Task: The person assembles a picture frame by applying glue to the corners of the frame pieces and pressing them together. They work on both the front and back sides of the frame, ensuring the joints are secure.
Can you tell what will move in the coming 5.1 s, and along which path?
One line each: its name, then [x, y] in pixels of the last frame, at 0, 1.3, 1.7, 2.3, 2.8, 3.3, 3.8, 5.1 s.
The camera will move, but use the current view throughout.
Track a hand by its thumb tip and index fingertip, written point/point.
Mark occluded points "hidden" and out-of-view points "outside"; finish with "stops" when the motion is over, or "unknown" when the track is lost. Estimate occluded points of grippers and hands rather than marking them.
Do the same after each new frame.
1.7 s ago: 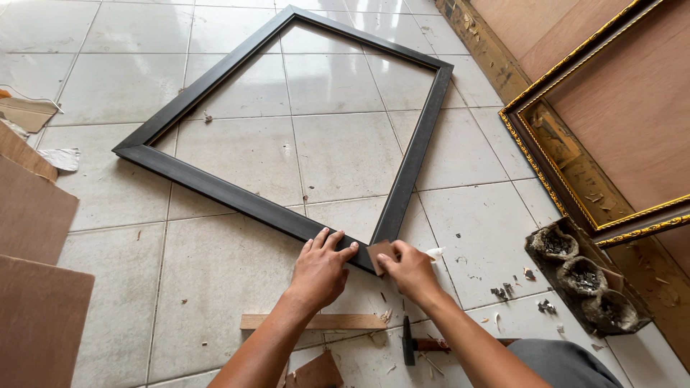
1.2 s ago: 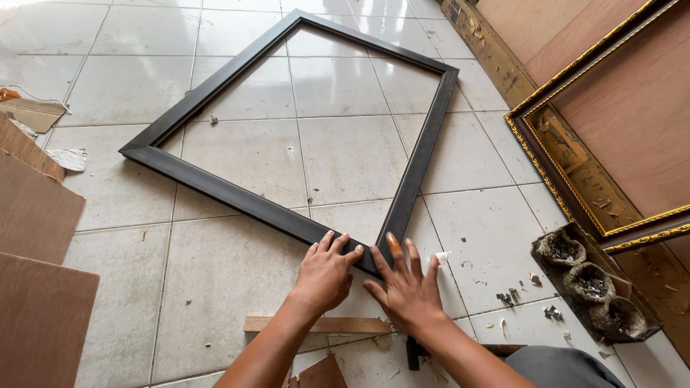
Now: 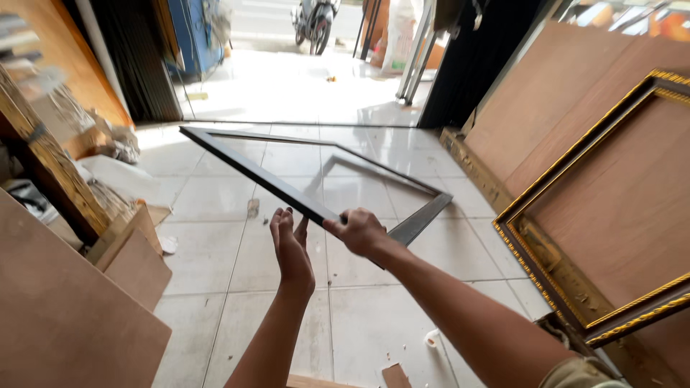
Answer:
black picture frame with gold-trimmed front: [323, 189] [406, 174] [396, 181] [414, 65] [355, 72] [305, 153] [325, 207] [322, 206]
left hand: [288, 212]/[282, 209] [386, 274]/[386, 284] [362, 279]/[346, 292] [412, 172]/[413, 164] [382, 150]/[371, 117] [297, 196]/[284, 176] [257, 227]/[256, 217] [253, 233]/[241, 240]
right hand: [320, 222]/[338, 226] [451, 282]/[452, 248] [444, 280]/[445, 249] [427, 179]/[430, 159] [362, 225]/[369, 169] [383, 222]/[378, 223] [395, 236]/[391, 236] [477, 239]/[478, 260]

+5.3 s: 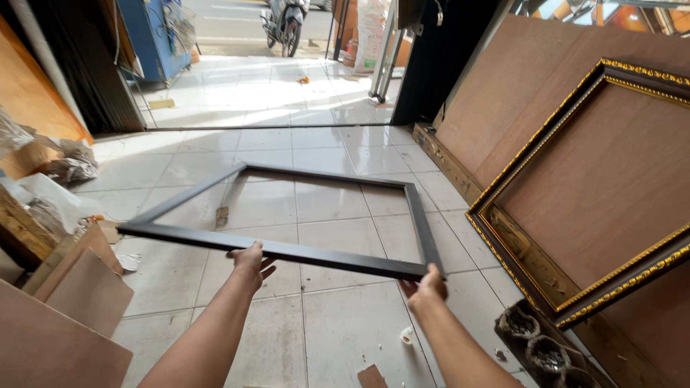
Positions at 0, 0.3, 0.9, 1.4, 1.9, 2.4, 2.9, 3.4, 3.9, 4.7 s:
black picture frame with gold-trimmed front: [302, 221] [286, 224] [285, 231] stops
small white glue bottle: [406, 336] [406, 336] [406, 336] [402, 329] [397, 321] [364, 329] [363, 328] [365, 333] [367, 335] [388, 315]
left hand: [260, 241]/[233, 253] [309, 298]/[291, 296] [335, 344]/[335, 311] [345, 356]/[345, 312] [332, 341]/[339, 326] stops
right hand: [430, 261]/[430, 279] [351, 311]/[341, 326] [353, 341]/[351, 322] [374, 321]/[377, 327] [391, 324]/[389, 327] [357, 334]/[363, 340] [359, 333]/[368, 345] [360, 339]/[377, 349] [363, 342]/[381, 349] [387, 318]/[381, 323]

